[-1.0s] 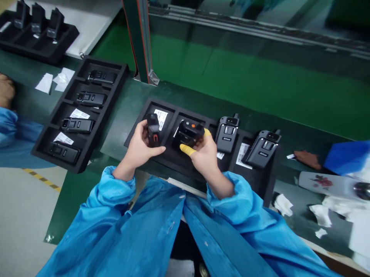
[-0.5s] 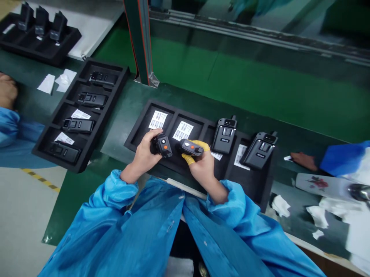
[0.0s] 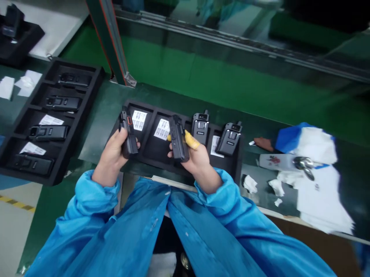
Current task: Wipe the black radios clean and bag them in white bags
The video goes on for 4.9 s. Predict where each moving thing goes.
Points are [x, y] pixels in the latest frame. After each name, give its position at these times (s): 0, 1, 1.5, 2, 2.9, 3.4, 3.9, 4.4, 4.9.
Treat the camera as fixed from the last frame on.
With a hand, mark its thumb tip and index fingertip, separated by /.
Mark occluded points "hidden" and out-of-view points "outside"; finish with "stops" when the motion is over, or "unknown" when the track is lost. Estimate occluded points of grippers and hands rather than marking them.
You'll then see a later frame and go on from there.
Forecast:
black radio: [128, 132] [147, 129] [159, 133] [190, 148] [237, 171] [237, 175] [236, 176] [231, 176] [232, 177]
black radio: [179, 138] [178, 123] [168, 122] [173, 123] stops
small white wipe: [277, 186] [277, 186] [277, 186] [277, 186] [277, 186] [280, 182] [305, 161] [238, 171] [239, 174]
crumpled white wipe: [250, 184] [250, 184] [250, 184] [250, 184] outside [262, 186] stops
left hand: [129, 128]/[132, 126] [134, 110]/[151, 122] [149, 132]/[155, 126] unknown
right hand: [183, 132]/[178, 131] [184, 117]/[184, 116] [168, 125]/[175, 112] [309, 191]/[306, 180] outside [293, 191]/[282, 185] [321, 174]/[307, 170] [263, 178]/[241, 179] [265, 177]/[242, 178]

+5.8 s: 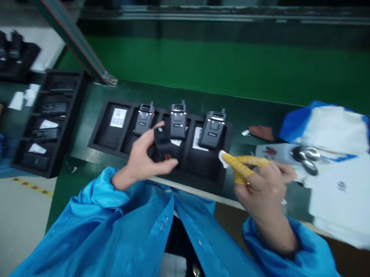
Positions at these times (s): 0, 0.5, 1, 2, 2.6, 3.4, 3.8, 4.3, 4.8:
black radio: [164, 143] [120, 104] [117, 111] stops
black radio: [144, 119] [144, 119] [145, 119] [161, 160] [161, 159] [161, 159] [152, 131] [145, 108] [142, 115]
small white wipe: [223, 158] [212, 160] [194, 150] [159, 153] [161, 152] [176, 151] [208, 158] outside [306, 153]
left hand: [171, 154]/[165, 129] [129, 112]/[117, 98] [149, 130]/[139, 102] [158, 165]/[166, 149] [159, 165]/[167, 149] [157, 164]/[166, 149] [151, 140]/[150, 114] [171, 112]/[159, 90] [188, 124]/[178, 93]
right hand: [239, 172]/[230, 176] [229, 172]/[219, 176] [207, 158]/[194, 155] [172, 157]/[158, 159] [172, 155]/[164, 159] [190, 155]/[180, 157] [211, 158]/[211, 151] outside/[364, 157] [319, 170]/[301, 159]

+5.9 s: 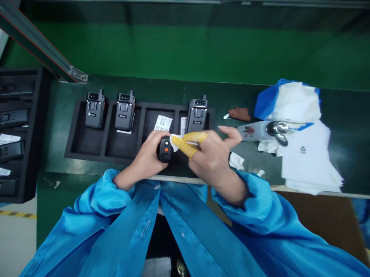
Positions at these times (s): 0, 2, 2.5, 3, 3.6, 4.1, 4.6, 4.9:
black radio: [165, 149] [167, 132] [162, 121] [158, 110] stops
black radio: [197, 115] [197, 115] [197, 115] [204, 115] [187, 157] [189, 158] [187, 158] [185, 160]
small white wipe: [174, 142] hidden hidden [229, 149] [200, 150] [206, 151] [211, 153] [197, 154]
left hand: [161, 157]/[172, 139] [169, 148]/[169, 121] [178, 111]/[168, 87] [207, 129]/[195, 93] [184, 166]/[200, 148] [185, 166]/[204, 150] [184, 166]/[202, 151] [187, 166]/[203, 151]

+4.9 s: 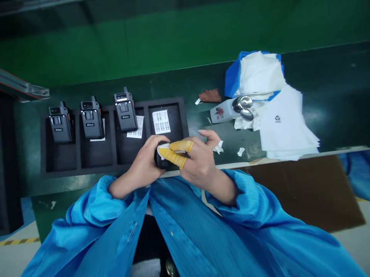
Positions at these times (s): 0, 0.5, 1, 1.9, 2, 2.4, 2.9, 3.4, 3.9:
black radio: [162, 155] [163, 155] [165, 136] [162, 115] stops
small white wipe: [163, 149] [178, 144] [190, 135] [197, 135] [200, 136] [198, 146] [206, 176] [194, 172] [252, 106]
left hand: [161, 162]/[170, 144] [158, 163]/[169, 145] [168, 148]/[165, 118] [192, 132]/[185, 136] [190, 128]/[187, 129] [193, 145]/[184, 147] [207, 180]/[198, 178] [188, 164]/[190, 166] [183, 162]/[180, 152]
right hand: [180, 150]/[161, 154] [193, 147]/[172, 142] [202, 141]/[187, 136] [203, 134]/[197, 129] [205, 134]/[198, 132] [206, 142]/[203, 136] [220, 159]/[218, 149] [200, 189]/[193, 183] [251, 124]/[238, 115]

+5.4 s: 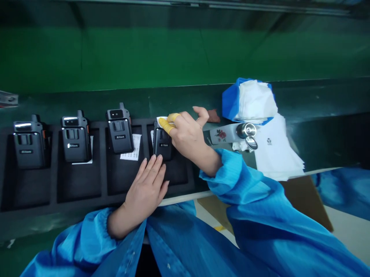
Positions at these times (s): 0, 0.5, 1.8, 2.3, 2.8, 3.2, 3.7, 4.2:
small white wipe: [161, 121] [178, 118] [183, 118] [187, 122] [173, 140] [182, 138] [249, 125] [115, 112]
left hand: [166, 179]/[166, 165] [166, 179]/[167, 166] [169, 172]/[172, 158] [176, 172]/[176, 156] [174, 175]/[171, 159] [173, 175]/[171, 158] [137, 176]/[141, 161] [132, 170]/[133, 154]
right hand: [170, 124]/[164, 132] [185, 124]/[179, 129] [192, 123]/[185, 126] [194, 129]/[185, 129] [179, 145]/[173, 149] [196, 142]/[187, 143] [258, 119]/[253, 129] [125, 112]/[122, 118]

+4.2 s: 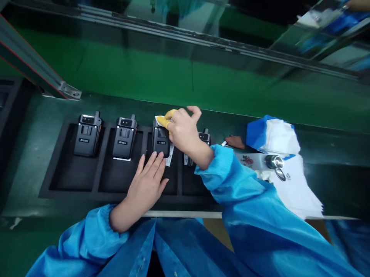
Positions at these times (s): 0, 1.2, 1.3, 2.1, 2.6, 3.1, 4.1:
small white wipe: [159, 120] [158, 122] [160, 123] [182, 126] [171, 141] [171, 141] [143, 117]
left hand: [164, 175]/[166, 160] [165, 174]/[166, 159] [165, 174]/[166, 159] [166, 175]/[167, 160] [165, 176]/[167, 159] [165, 175]/[167, 159] [130, 171]/[130, 153]
right hand: [170, 122]/[162, 126] [166, 124]/[162, 128] [166, 126]/[163, 130] [189, 130]/[182, 131] [179, 145]/[174, 147] [179, 145]/[173, 147] [146, 119]/[144, 123]

